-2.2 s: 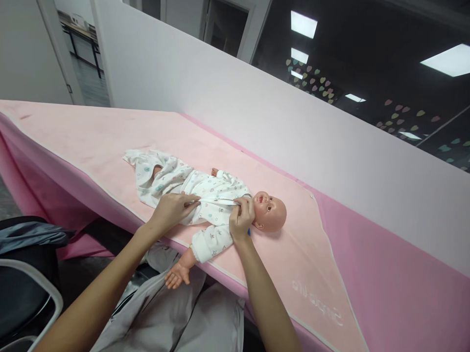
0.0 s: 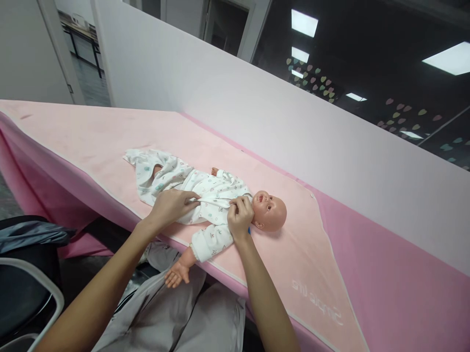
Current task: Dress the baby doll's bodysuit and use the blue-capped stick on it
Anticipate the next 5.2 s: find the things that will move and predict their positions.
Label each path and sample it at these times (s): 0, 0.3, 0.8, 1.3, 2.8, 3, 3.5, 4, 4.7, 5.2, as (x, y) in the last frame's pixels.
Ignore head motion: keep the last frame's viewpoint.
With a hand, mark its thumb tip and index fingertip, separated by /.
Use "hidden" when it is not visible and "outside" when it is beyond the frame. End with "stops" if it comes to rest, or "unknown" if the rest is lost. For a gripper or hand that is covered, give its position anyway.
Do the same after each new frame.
blue-capped stick: (250, 232) (250, 232) (250, 232) (250, 232) (250, 232) (250, 232) (250, 237) (250, 242) (240, 190) hidden
left hand: (198, 202)/(197, 198) (197, 203)/(195, 198) (197, 203)/(195, 199) (197, 203)/(196, 205) (199, 202)/(199, 206) (199, 203)/(199, 206) (196, 203)/(199, 199) (234, 199)/(237, 196) (236, 175)/(233, 180) (235, 175)/(232, 183)
right hand: (238, 205)/(230, 206) (238, 206)/(230, 206) (238, 205)/(230, 206) (237, 206)/(230, 206) (238, 209)/(234, 213) (238, 211)/(235, 215) (240, 213)/(235, 216) (251, 253)/(252, 253) (247, 193)/(245, 197) (241, 188)/(241, 190)

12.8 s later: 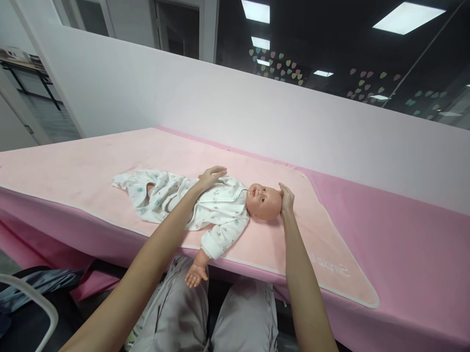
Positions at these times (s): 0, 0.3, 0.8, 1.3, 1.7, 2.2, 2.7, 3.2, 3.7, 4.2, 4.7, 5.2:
blue-capped stick: hidden hidden hidden (249, 174) (241, 162) (232, 161) (232, 165) (255, 206) (256, 231) (256, 230) stops
left hand: (225, 172)/(227, 171) (235, 199)/(241, 192) (221, 177)/(224, 175) (231, 188)/(239, 179) (224, 174)/(228, 172) (215, 166)/(213, 164) (217, 167)/(217, 168) (235, 199)/(240, 193) (234, 191)/(238, 190) (231, 190)/(238, 191) (233, 188)/(237, 189) (234, 192)/(237, 191)
right hand: (280, 185)/(280, 190) (283, 185)/(281, 184) (229, 185)/(230, 187) (258, 162)/(259, 165) (258, 159)/(256, 158) (249, 161)/(248, 158) (249, 162)/(251, 164) (266, 201)/(269, 208) (263, 239)/(264, 240) (238, 191)/(233, 190) (235, 190)/(233, 191) (239, 191)/(234, 187)

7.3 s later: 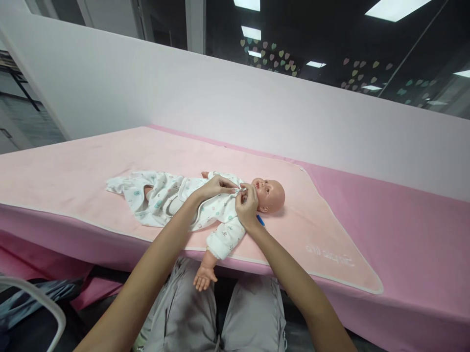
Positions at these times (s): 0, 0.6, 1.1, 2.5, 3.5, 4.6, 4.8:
left hand: (237, 193)/(241, 190) (240, 189)/(241, 193) (236, 193)/(240, 191) (234, 189)/(237, 186) (224, 192)/(229, 189) (214, 199)/(221, 196) (215, 198)/(221, 195)
right hand: (242, 193)/(240, 186) (241, 193)/(240, 186) (240, 193)/(240, 186) (239, 192)/(237, 187) (229, 195)/(229, 183) (225, 197)/(225, 198) (225, 197)/(226, 198)

